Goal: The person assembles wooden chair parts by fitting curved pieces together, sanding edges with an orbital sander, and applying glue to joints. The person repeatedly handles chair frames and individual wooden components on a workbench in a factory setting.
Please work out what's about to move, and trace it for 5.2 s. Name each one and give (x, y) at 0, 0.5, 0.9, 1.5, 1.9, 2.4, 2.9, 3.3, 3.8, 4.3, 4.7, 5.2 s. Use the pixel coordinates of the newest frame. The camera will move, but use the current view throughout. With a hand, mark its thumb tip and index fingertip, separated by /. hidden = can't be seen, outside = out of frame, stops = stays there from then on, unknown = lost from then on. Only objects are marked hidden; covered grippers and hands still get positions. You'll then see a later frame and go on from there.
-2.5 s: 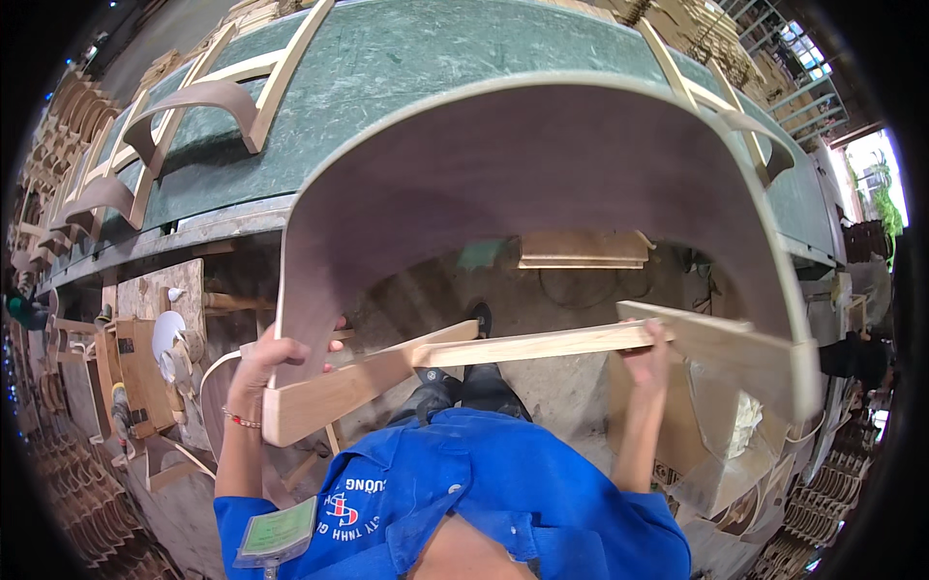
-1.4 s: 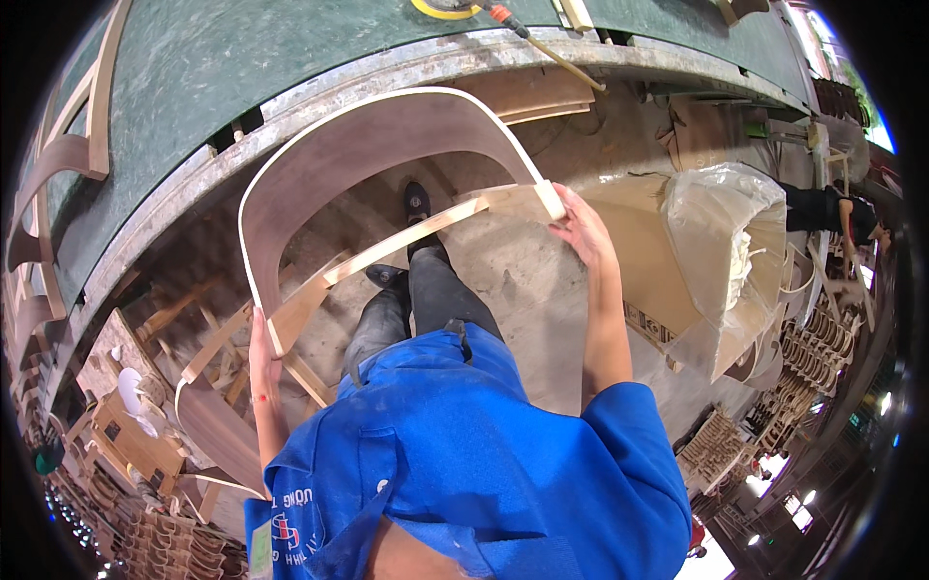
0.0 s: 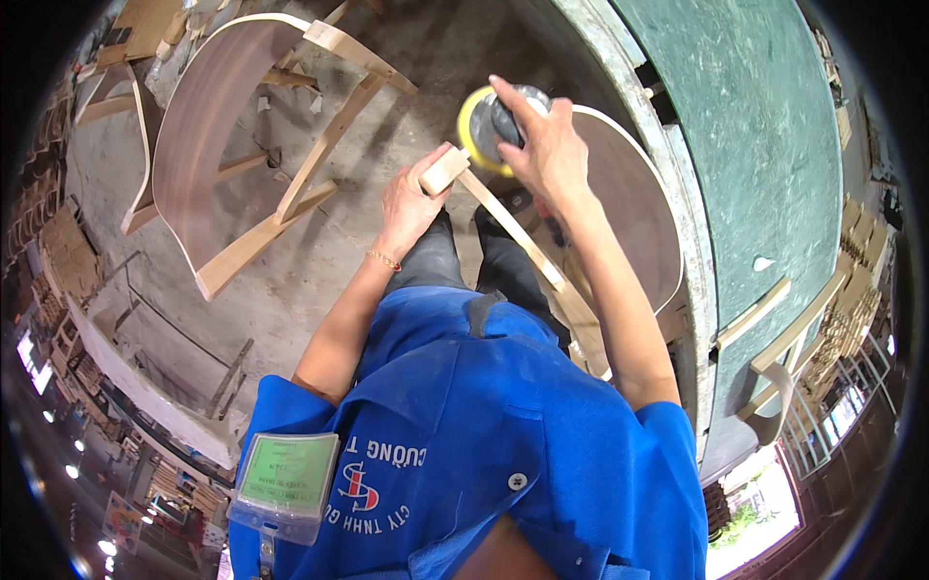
wooden chair frame with curved backrest: (627, 196) (636, 190) (631, 186) (631, 181) (632, 184) (620, 192) (630, 189) (620, 180) (622, 185) (623, 187) (621, 188) (609, 169)
orbital sander with yellow pad: (501, 128) (502, 122) (492, 133) (491, 127) (499, 120) (506, 115) (496, 98) (488, 111) (485, 117) (484, 103) (488, 91) (541, 241)
left hand: (454, 184)/(446, 147) (454, 183)/(450, 144) (452, 182)/(448, 143) (456, 182)/(445, 142) (455, 181)/(444, 143) (452, 178)/(444, 138) (449, 178)/(442, 137) (443, 176)/(436, 137) (445, 172)/(439, 135) (446, 174)/(439, 135) (447, 172)/(439, 136) (429, 133)/(427, 122)
right hand: (504, 148)/(498, 84) (503, 146)/(498, 79) (499, 148)/(491, 84) (498, 144)/(491, 78) (500, 146)/(491, 78) (502, 109)/(464, 64) (501, 123)/(508, 56) (488, 140)/(519, 89) (498, 133)/(499, 68) (491, 126)/(488, 63) (493, 119)/(491, 55) (547, 264)/(569, 203)

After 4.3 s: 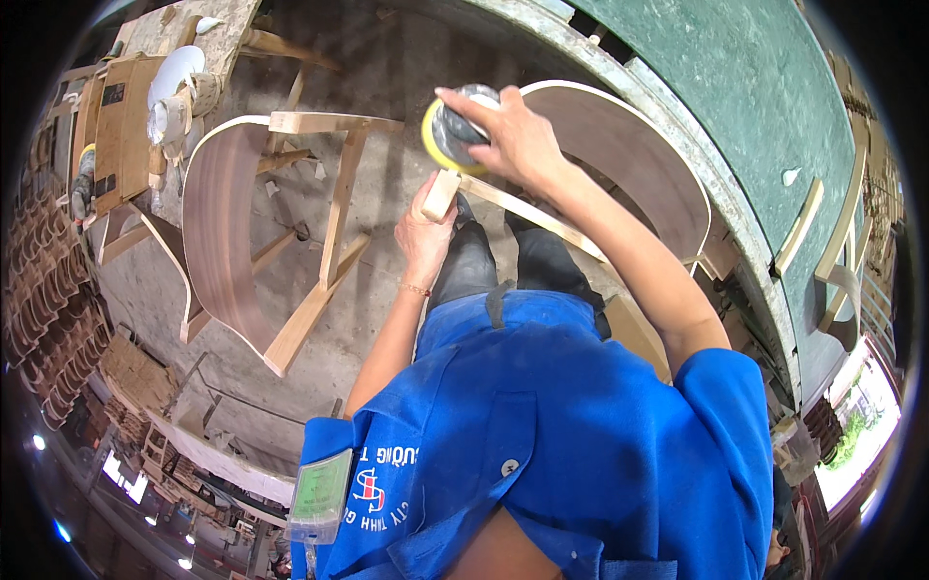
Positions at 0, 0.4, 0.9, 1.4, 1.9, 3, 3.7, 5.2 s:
wooden chair frame with curved backrest: (627, 148) (629, 153) (628, 143) (651, 165) (645, 161) (664, 167) (617, 142) (617, 142)
orbital sander with yellow pad: (462, 128) (462, 115) (572, 235) (709, 340) (707, 294) (576, 171) (754, 102) (754, 102)
curved pale wooden stick: (800, 225) (800, 225) (800, 225) (800, 225) (800, 225) (800, 225) (800, 225) (767, 164)
chisel with taped handle: hidden hidden hidden hidden hidden hidden (796, 255) (587, 127)
left hand: (457, 205)/(436, 173) (457, 204)/(436, 174) (425, 177)/(421, 164) (433, 171)/(422, 167) (432, 178)/(421, 170) (434, 227)/(428, 185) (542, 116)/(527, 82) (604, 179)/(602, 161)
right hand: (475, 150)/(443, 96) (474, 142)/(443, 87) (579, 256)/(576, 192) (710, 346)/(746, 331) (702, 306)/(737, 278) (568, 187)/(571, 118) (797, 193)/(816, 202) (671, 107)/(651, 80)

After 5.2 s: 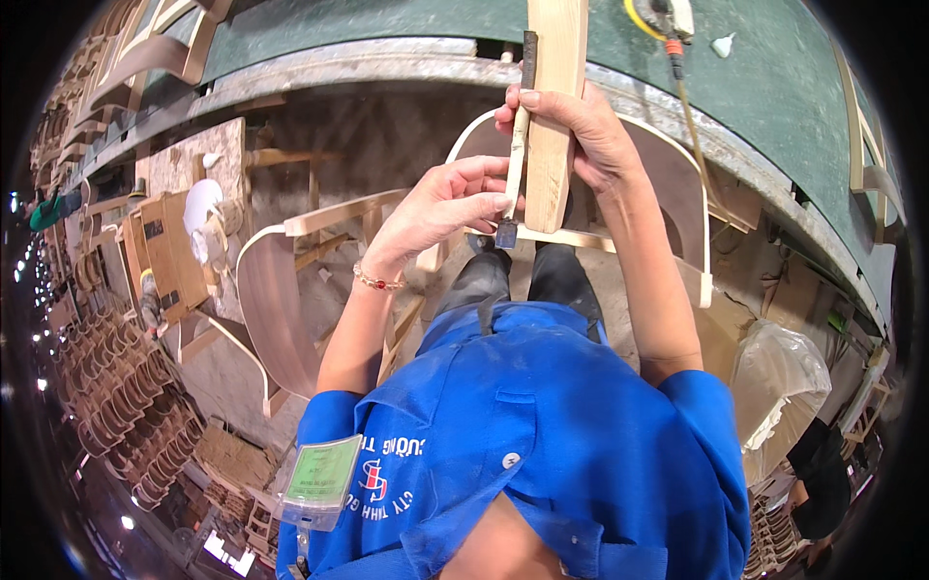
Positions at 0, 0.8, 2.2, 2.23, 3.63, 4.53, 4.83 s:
curved pale wooden stick: (553, 101) (737, 235) (599, 242) (591, 234) (485, 182) (512, 170) (541, 195)
chisel with taped handle: (518, 142) (436, 162) (447, 166) (447, 166) (448, 175) (442, 170) (349, 156)
left hand: (511, 190)/(520, 171) (432, 205)/(442, 186) (433, 210)/(444, 194) (433, 210)/(445, 194) (434, 214)/(444, 200) (431, 214)/(443, 199) (377, 187)/(381, 168)
right hand: (527, 97)/(516, 80) (699, 233)/(713, 174) (591, 284)/(619, 215) (586, 279)/(611, 208) (521, 219)/(516, 146) (524, 205)/(532, 119) (515, 225)/(574, 128)

